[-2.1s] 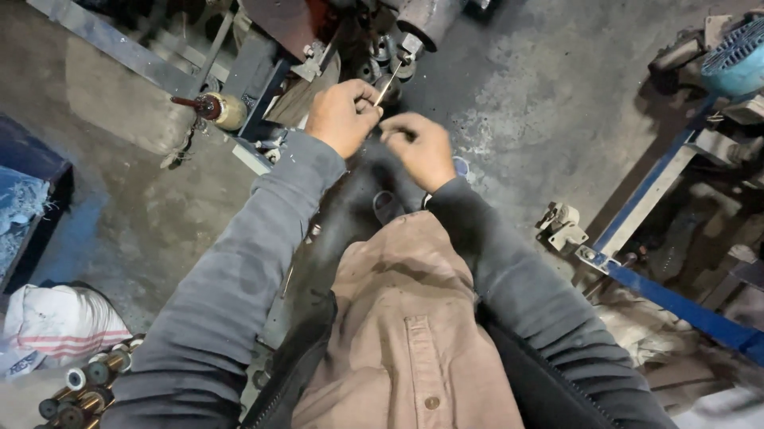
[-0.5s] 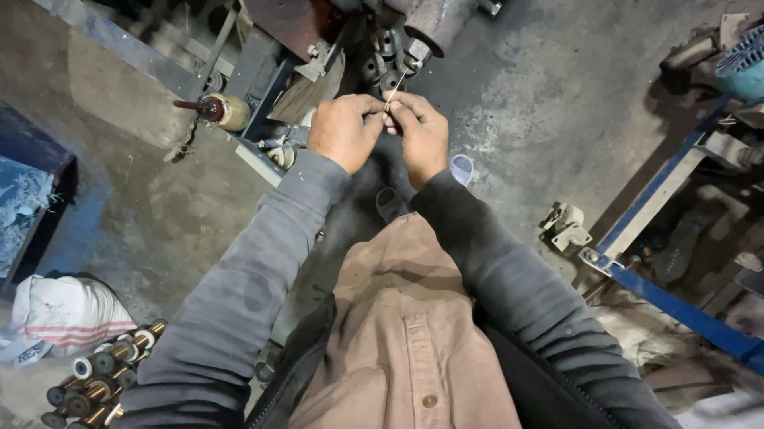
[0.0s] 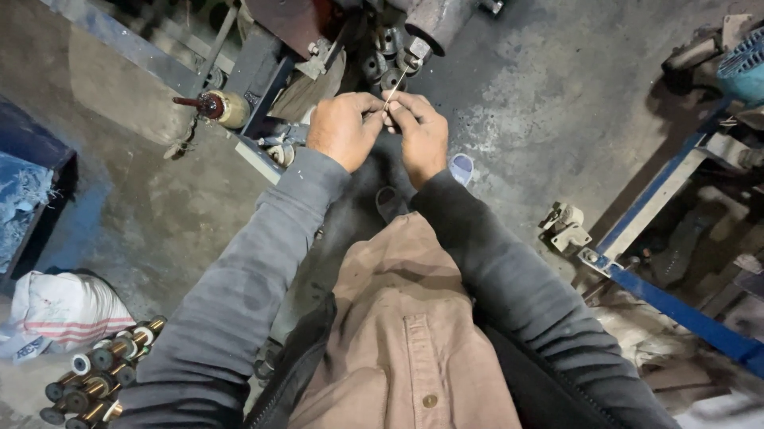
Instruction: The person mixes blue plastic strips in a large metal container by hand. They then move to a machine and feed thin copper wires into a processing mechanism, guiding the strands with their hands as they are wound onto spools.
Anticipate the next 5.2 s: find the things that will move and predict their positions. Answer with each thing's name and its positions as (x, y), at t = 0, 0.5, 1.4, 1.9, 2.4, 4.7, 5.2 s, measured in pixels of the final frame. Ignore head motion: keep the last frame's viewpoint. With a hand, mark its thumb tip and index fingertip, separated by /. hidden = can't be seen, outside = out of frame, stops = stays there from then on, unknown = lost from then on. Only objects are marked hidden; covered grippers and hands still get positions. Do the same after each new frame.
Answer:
thin copper wire strands: (393, 93) (393, 92) (396, 91) (382, 114) (344, 164) hidden hidden
left hand: (381, 114)/(383, 107) (381, 113)/(385, 107) (377, 121)/(377, 115) (330, 121)/(331, 116) (278, 288)/(274, 276) outside outside
right hand: (394, 105)/(387, 93) (397, 105)/(390, 94) (391, 98)/(385, 95) (360, 141)/(362, 144) (334, 173)/(340, 174) unknown

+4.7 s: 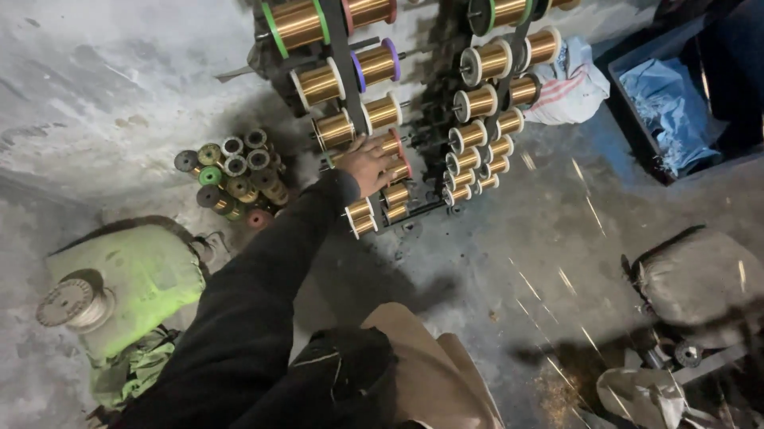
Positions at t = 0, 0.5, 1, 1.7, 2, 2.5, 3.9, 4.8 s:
thin copper wire strands: hidden hidden (553, 308) (566, 373) (597, 411) outside outside outside
left hand: (398, 177)/(390, 164) (419, 220)/(407, 216) (459, 289)/(441, 284) (487, 319)/(472, 305) (492, 330)/(476, 315) (519, 357)/(495, 348) (527, 398)/(504, 381) (532, 399)/(505, 386)

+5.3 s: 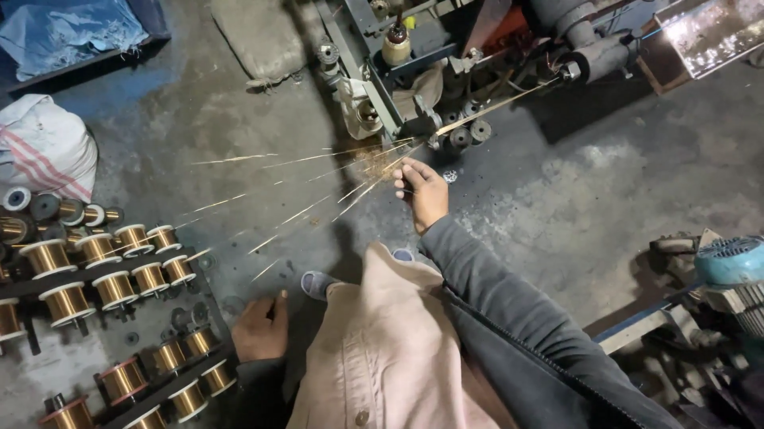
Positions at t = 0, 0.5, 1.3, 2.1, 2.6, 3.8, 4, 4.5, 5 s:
thin copper wire strands: (361, 185) (359, 185) (358, 186) (355, 191) (354, 190) (354, 191) (354, 191) (355, 189) (373, 174)
left hand: (282, 297)/(276, 314) (281, 299)/(276, 322) (280, 300)/(279, 320) (273, 306)/(275, 319) (274, 306)/(272, 320) (273, 305)/(270, 317) (273, 304)/(271, 316) (266, 299)/(262, 313) (274, 279)/(265, 291)
right hand: (405, 167)/(401, 160) (406, 163)/(402, 159) (407, 161)/(406, 155) (406, 162)/(405, 157) (405, 161)/(404, 156) (406, 161)/(405, 157) (406, 160)/(404, 156) (406, 157)/(404, 155) (412, 150)/(408, 153)

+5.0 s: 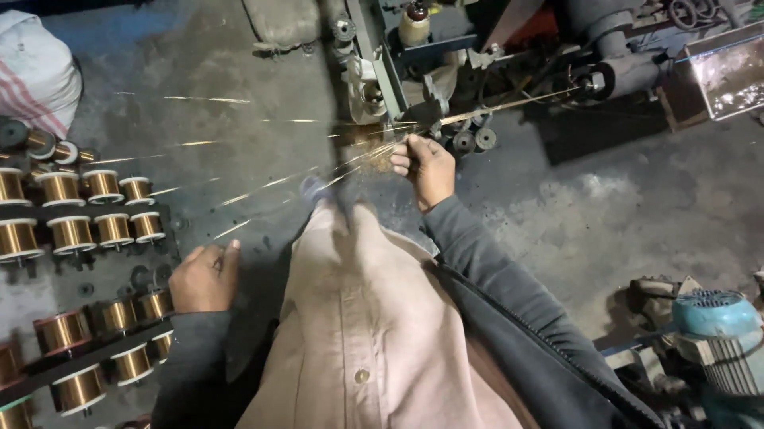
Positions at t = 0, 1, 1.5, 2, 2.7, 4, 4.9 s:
thin copper wire strands: (364, 156) (344, 169) (341, 168) (351, 157) (356, 156) (335, 170) (295, 184)
left hand: (237, 250)/(225, 262) (245, 262)/(236, 279) (264, 250)/(259, 258) (266, 241)/(272, 230) (291, 228)/(279, 233) (288, 221)/(278, 236) (298, 215)/(296, 227)
right hand: (409, 138)/(405, 140) (396, 146)/(393, 148) (389, 152)/(385, 150) (382, 160)/(378, 161) (372, 161)/(368, 163) (390, 162)/(394, 168) (331, 207)/(309, 201)

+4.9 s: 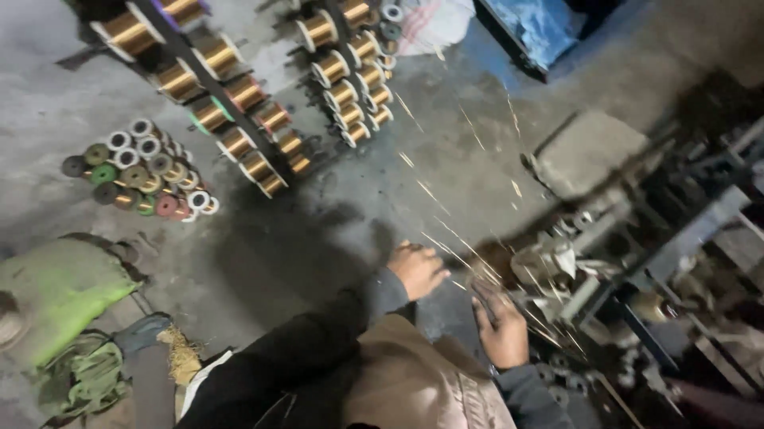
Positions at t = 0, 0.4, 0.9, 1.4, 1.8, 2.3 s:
thin copper wire strands: (477, 262) (438, 219) (436, 213) (430, 214) (430, 213) (436, 219)
left hand: (449, 271)/(436, 270) (441, 262)/(433, 260) (432, 252)/(424, 250) stops
right hand: (476, 301)/(473, 282) (473, 286)/(476, 275) (464, 279)/(466, 273) (466, 282)/(470, 278) (462, 279)/(466, 275) (467, 282)/(471, 279)

